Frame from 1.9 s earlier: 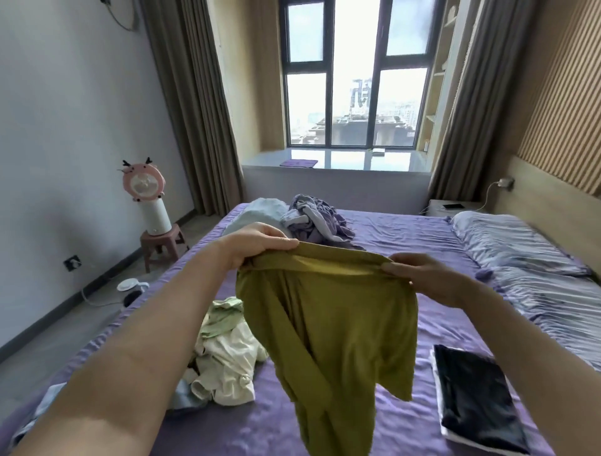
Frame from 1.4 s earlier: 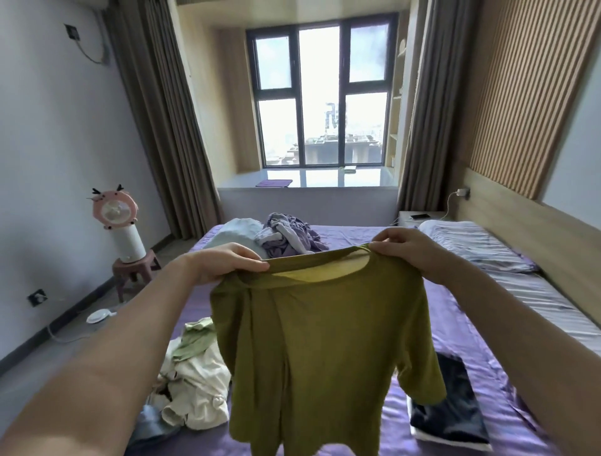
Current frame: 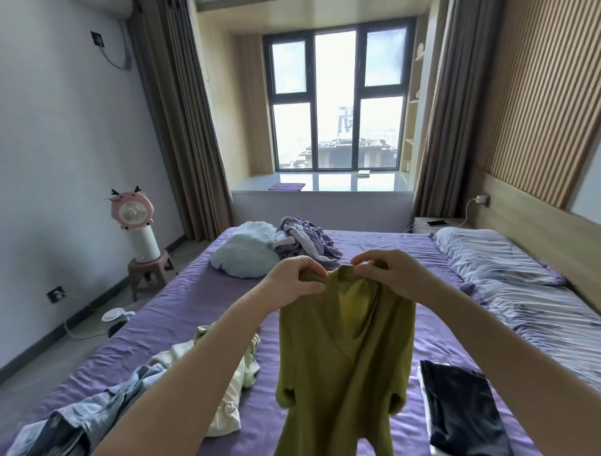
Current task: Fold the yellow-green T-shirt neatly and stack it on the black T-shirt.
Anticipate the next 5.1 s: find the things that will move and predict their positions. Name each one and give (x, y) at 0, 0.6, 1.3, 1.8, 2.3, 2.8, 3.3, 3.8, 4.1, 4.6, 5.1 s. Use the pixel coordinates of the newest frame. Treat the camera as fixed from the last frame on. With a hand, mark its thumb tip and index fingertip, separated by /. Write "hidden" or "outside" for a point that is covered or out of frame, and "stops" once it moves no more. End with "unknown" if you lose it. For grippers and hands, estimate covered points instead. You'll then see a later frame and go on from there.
yellow-green T-shirt: (343, 367) (360, 373) (312, 394) outside outside (104, 437) (293, 428) (309, 418) (310, 377) (318, 396) (337, 397)
left hand: (325, 287)/(327, 275) (287, 250)/(285, 252) (260, 267)/(255, 269) (227, 434)/(221, 434) (225, 398)/(227, 401) (233, 319)/(243, 323) (275, 362)/(276, 367) (289, 381)/(288, 387) (292, 346)/(291, 351) (333, 384)/(340, 379) (366, 385)/(370, 370)
right hand: (354, 268)/(348, 264) (383, 274)/(377, 252) (389, 282)/(397, 292) outside (343, 433)/(342, 437) (343, 359)/(341, 365) (351, 385)/(352, 392) (345, 389)/(344, 392) (354, 349)/(353, 351) (369, 409)/(377, 401) (394, 400)/(396, 400)

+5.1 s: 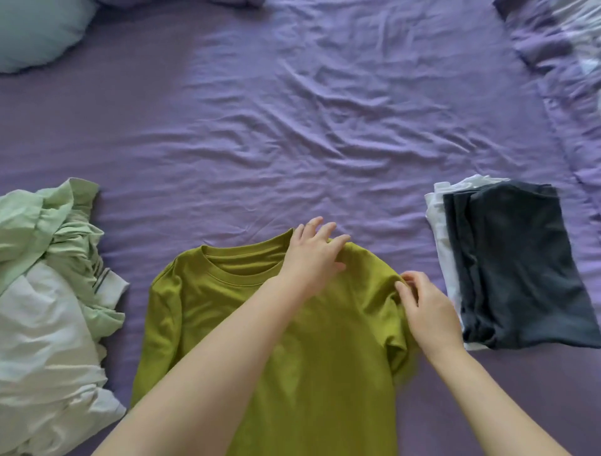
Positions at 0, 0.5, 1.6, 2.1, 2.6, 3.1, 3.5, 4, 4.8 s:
yellow-green T-shirt: (300, 386) (371, 351) (371, 351) (371, 351) (365, 416) (320, 367) (306, 376) (292, 370) (383, 398)
stack of folded black and white shirts: (515, 265) (515, 265) (566, 257) (578, 269) stops
left hand: (342, 261)/(346, 230) (379, 245)/(375, 226) (551, 242)/(533, 239) (477, 273)/(463, 260) (405, 284)/(409, 279) (416, 272)/(416, 252) (391, 306)/(392, 277) (411, 300)/(416, 262) (473, 277)/(467, 277)
right hand: (398, 284)/(399, 278) (438, 292)/(442, 276) outside (540, 287)/(547, 266) (406, 327)/(410, 317) (468, 304)/(483, 303) (463, 314)/(465, 285) (472, 335)/(478, 310) (514, 317)/(520, 297)

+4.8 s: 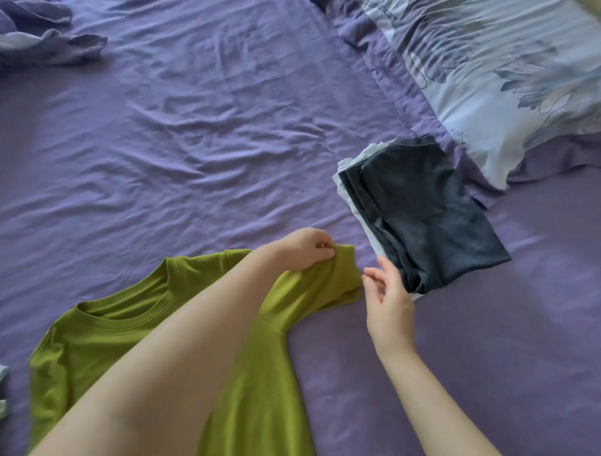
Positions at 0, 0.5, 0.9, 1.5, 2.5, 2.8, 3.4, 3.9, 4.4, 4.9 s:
yellow-green T-shirt: (225, 400) (232, 395) (240, 395) (232, 395) (160, 418) (198, 429) outside outside outside outside
left hand: (332, 250)/(332, 252) (334, 239)/(324, 255) (335, 269)/(332, 265) (322, 265)/(320, 243) (250, 326)/(240, 289) (166, 380)/(165, 344) (45, 413)/(42, 411) (18, 452)/(28, 416) outside outside
right hand: (368, 277)/(372, 256) (347, 284)/(349, 280) (356, 316)/(366, 303) (356, 317)/(373, 296) (275, 325)/(272, 289) (203, 356)/(201, 315) (32, 394)/(29, 363) (28, 346)/(27, 341) (10, 350)/(2, 350) (8, 353)/(15, 346)

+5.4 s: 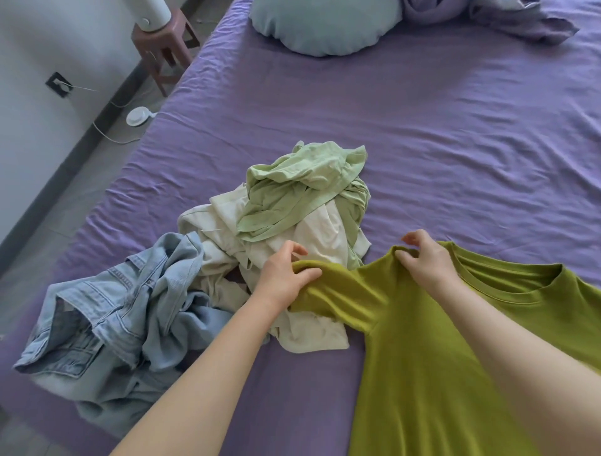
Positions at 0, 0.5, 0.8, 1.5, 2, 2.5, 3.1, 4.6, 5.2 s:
yellow-green T-shirt: (474, 400) (494, 397) (498, 398) (507, 399) (479, 414) (441, 395) (470, 387) (482, 426) (468, 422)
left hand: (320, 267)/(307, 252) (304, 276)/(301, 277) (301, 302)/(318, 279) (325, 306)/(307, 291) (296, 304)/(309, 298) (296, 286)/(277, 273) (348, 296)/(340, 253) outside outside
right hand: (399, 253)/(402, 242) (328, 287)/(329, 261) (344, 282)/(332, 271) (328, 299)/(330, 291) (335, 226)/(342, 233) (295, 243)/(288, 245) (394, 243)/(389, 241) outside outside

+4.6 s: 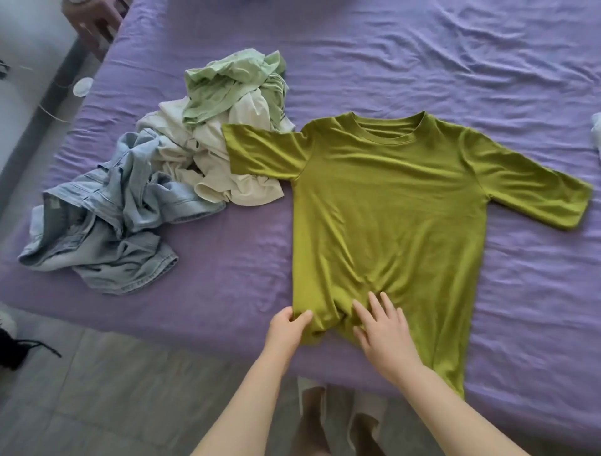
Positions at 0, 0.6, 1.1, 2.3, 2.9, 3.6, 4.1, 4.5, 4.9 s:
yellow-green T-shirt: (387, 235) (380, 238) (369, 237) (363, 238) (363, 238) (363, 238) (378, 212) (382, 201) (376, 199)
left hand: (312, 314)/(309, 319) (283, 328)/(282, 306) (387, 353)/(409, 332) (422, 339)/(415, 335) (432, 234)/(441, 221) (474, 186)/(501, 166) (511, 175)/(507, 156) (463, 133)/(475, 152) (426, 153)/(421, 143)
right hand: (353, 323)/(353, 296) (381, 369)/(379, 351) (450, 355)/(466, 352) (453, 341)/(451, 331) (478, 253)/(477, 236) (560, 199)/(558, 166) (557, 174)/(573, 175) (483, 148)/(476, 143) (467, 179)/(469, 162)

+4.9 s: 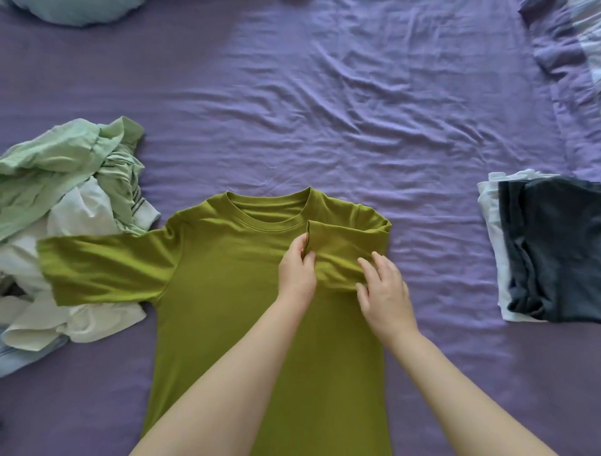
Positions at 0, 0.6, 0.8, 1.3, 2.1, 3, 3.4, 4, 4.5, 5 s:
yellow-green T-shirt: (254, 324) (240, 340) (240, 340) (202, 340) (256, 336) (291, 335) (291, 335) (288, 330) (288, 322) (282, 312)
left hand: (311, 252)/(308, 235) (219, 279)/(215, 261) (138, 282)/(137, 263) (62, 268)/(41, 257) (139, 283)/(158, 259) (203, 306)/(196, 274) (240, 455)/(241, 410) outside outside (257, 450)/(236, 453)
right hand: (358, 282)/(361, 257) (253, 291)/(261, 265) (190, 295)/(200, 267) (83, 284)/(87, 255) (196, 243)/(202, 244) (259, 338)/(254, 305) outside/(263, 428) outside outside outside

